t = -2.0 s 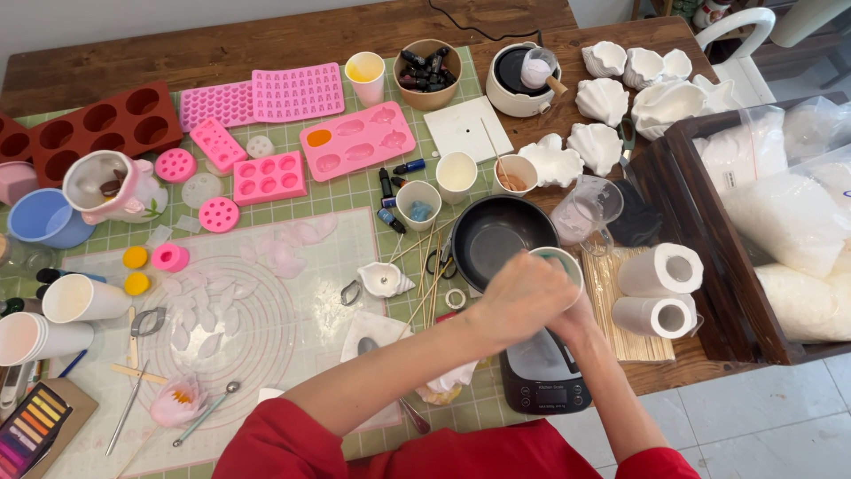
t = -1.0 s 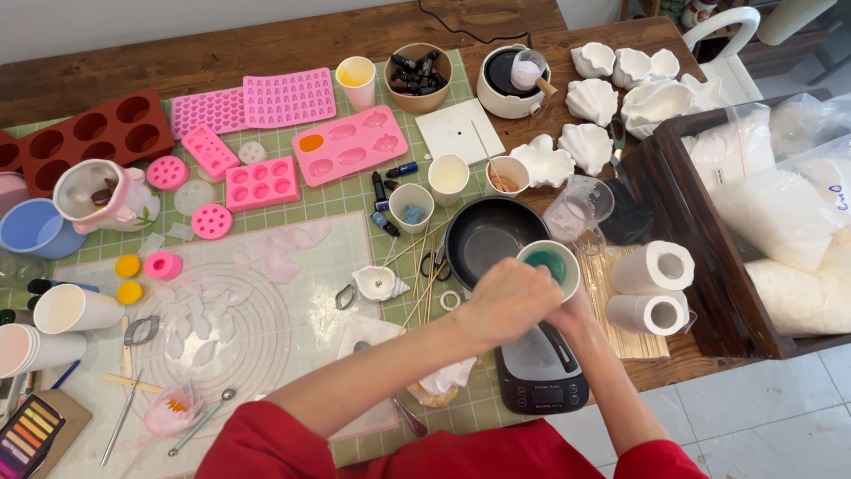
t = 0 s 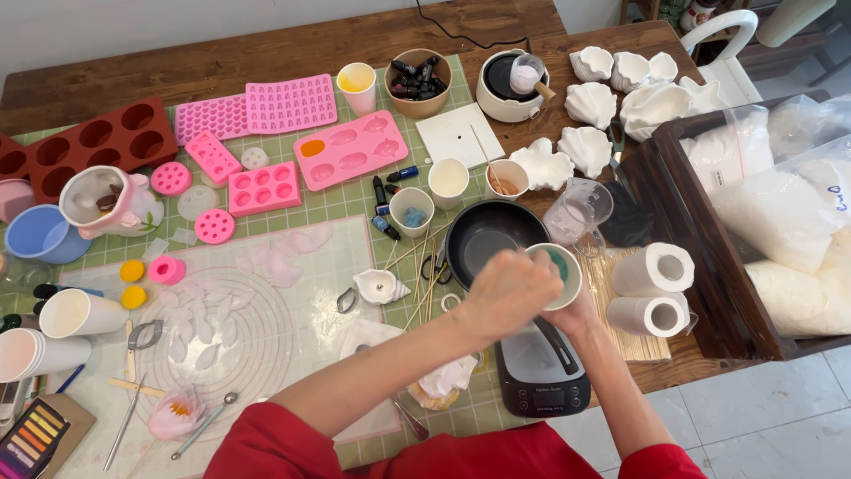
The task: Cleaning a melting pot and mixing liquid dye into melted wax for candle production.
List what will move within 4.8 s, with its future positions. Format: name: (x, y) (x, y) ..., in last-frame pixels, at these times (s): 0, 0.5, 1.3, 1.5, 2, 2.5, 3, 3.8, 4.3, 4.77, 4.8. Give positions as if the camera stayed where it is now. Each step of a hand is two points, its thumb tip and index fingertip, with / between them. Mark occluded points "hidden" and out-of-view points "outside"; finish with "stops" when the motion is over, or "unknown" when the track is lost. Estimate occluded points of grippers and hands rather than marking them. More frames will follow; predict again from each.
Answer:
white paper cup with teal wax: (556, 275) (553, 271) (547, 274) (543, 274) (544, 287) (538, 274) (530, 256) (515, 249) (540, 239) (548, 243) (550, 243)
wooden stirring stick: hidden hidden (527, 261) (540, 282) (535, 274) (531, 265) (495, 269) (469, 280) (520, 225) (524, 232) (526, 233)
left hand: (532, 288)/(533, 281) (519, 283)/(523, 272) (508, 287)/(508, 278) (517, 302)/(520, 289) (513, 295)/(515, 283) (493, 293)/(499, 281) (466, 284)/(475, 280) (458, 293)/(460, 285) (500, 255)/(500, 246) (506, 267)/(504, 260) (505, 268)/(503, 261)
right hand: (560, 255)/(538, 250) (559, 253)/(535, 249) (551, 256)/(529, 252) (550, 256)/(525, 251) (549, 257)/(526, 261) (560, 245)/(533, 249) (556, 230)/(543, 229) (522, 234)/(532, 212) (559, 211)/(529, 209) (577, 215)/(549, 202) (580, 215)/(552, 201)

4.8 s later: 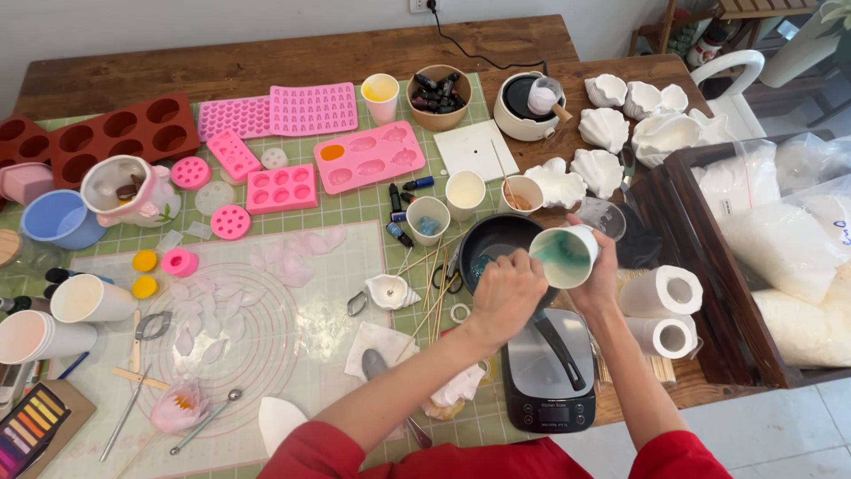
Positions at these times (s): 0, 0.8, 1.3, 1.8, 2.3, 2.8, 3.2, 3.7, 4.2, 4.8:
white paper cup with teal wax: (564, 257) (581, 254) (581, 253) (580, 252) (585, 252) (587, 248) (583, 245) (593, 249) (607, 252) (591, 251)
wooden stirring stick: (545, 245) (561, 256) (580, 273) (573, 262) (567, 253) (568, 240) (565, 243) (573, 241) (593, 249) (594, 254)
left hand: (522, 279)/(521, 271) (536, 293)/(538, 281) (554, 305)/(555, 294) (542, 306)/(544, 296) (543, 282)/(544, 274) (541, 271)/(541, 265) (543, 267)/(540, 261) (552, 276)/(551, 268) (567, 282)/(566, 270) (574, 283)/(575, 268)
right hand: (596, 231)/(568, 216) (618, 226)/(590, 201) (621, 226)/(593, 200) (621, 228)/(599, 202) (622, 225)/(595, 204) (623, 224)/(597, 204) (617, 222)/(592, 205) (625, 222)/(598, 206) (629, 221)/(597, 206) (604, 221)/(572, 216)

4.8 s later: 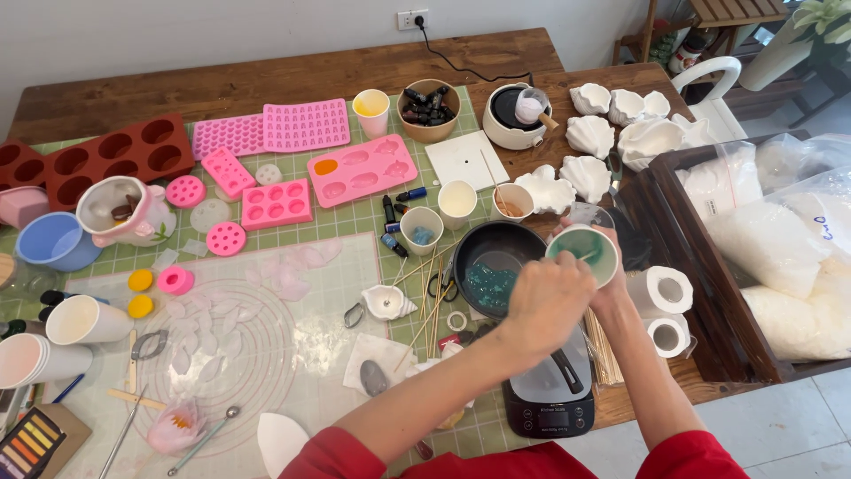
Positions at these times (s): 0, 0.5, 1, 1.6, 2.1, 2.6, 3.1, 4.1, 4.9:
wooden stirring stick: (586, 257) (580, 255) (574, 253) (566, 255) (561, 267) (569, 262) (567, 263) (556, 243) (557, 267)
left hand: (568, 286)/(569, 272) (553, 271)/(556, 259) (545, 281)/(548, 269) (541, 282)/(542, 270) (542, 305)/(541, 294) (559, 289)/(557, 282) (558, 290)/(556, 284) (536, 275)/(537, 265) (535, 278)/(540, 274)
right hand: (596, 226)/(565, 222) (585, 230)/(553, 236) (583, 231)/(555, 229) (593, 229)/(560, 221) (610, 228)/(581, 210) (618, 227)/(591, 208) (615, 223)/(587, 207) (611, 217)/(582, 205) (622, 221)/(595, 205)

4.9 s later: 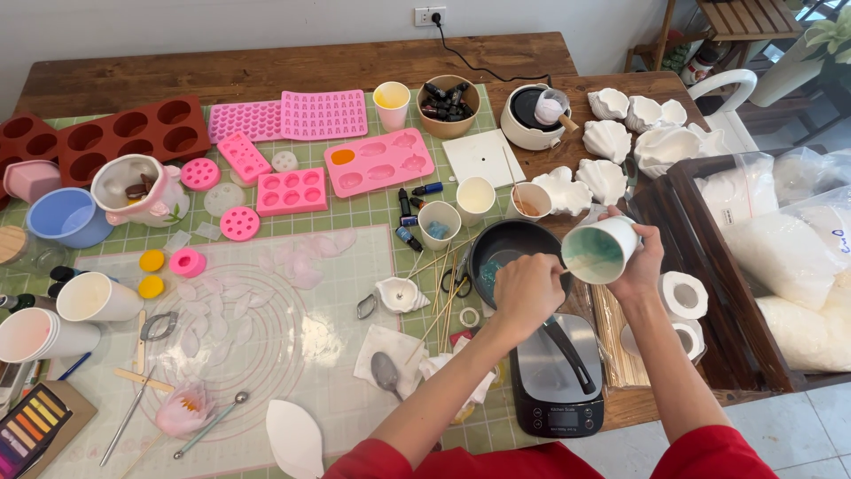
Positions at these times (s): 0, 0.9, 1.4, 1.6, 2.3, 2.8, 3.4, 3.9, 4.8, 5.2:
white paper cup with teal wax: (598, 251) (560, 256) (537, 258) (542, 275) (591, 264) (570, 271) (578, 267) (582, 269) stops
wooden stirring stick: (573, 267) (495, 281) (485, 280) (486, 280) (530, 261) (557, 263) (561, 268) (570, 280) stops
left hand: (550, 277)/(555, 274) (470, 307)/(474, 297) (462, 303)/(464, 296) (462, 303)/(463, 294) (489, 287)/(489, 279) (530, 290)/(530, 286) (535, 300)/(536, 290) (541, 297)/(543, 297) (542, 294)/(543, 293) (542, 295)/(546, 290)
right hand: (637, 224)/(609, 208) (560, 265)/(588, 232) (535, 272)/(553, 239) (543, 288)/(562, 257) (612, 258)/(591, 244) (606, 249)/(576, 231) (615, 245)/(588, 224) (620, 248)/(594, 225) stops

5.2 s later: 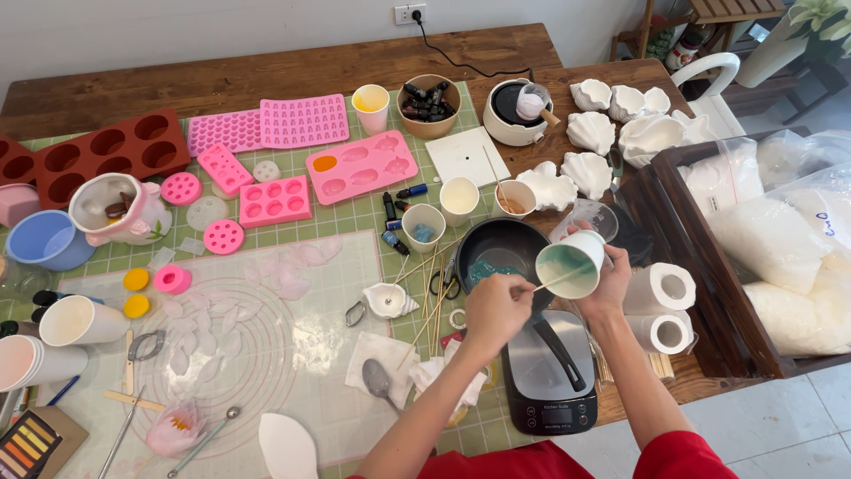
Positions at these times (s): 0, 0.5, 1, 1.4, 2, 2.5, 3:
white paper cup with teal wax: (570, 265) (612, 267) (601, 266) (573, 267) (584, 261) stops
wooden stirring stick: (555, 281) (511, 243) (523, 253) (552, 270) (564, 274) (568, 265) (563, 266)
left hand: (526, 294)/(530, 289) (482, 274)/(482, 270) (483, 282)/(490, 277) (532, 312)/(530, 298) (543, 299)/(543, 292) (541, 297)/(542, 291) (537, 302)/(537, 288)
right hand: (607, 245)/(581, 222) (643, 257)/(620, 232) (631, 252)/(610, 227) (609, 248)/(586, 223) (618, 240)/(598, 218) stops

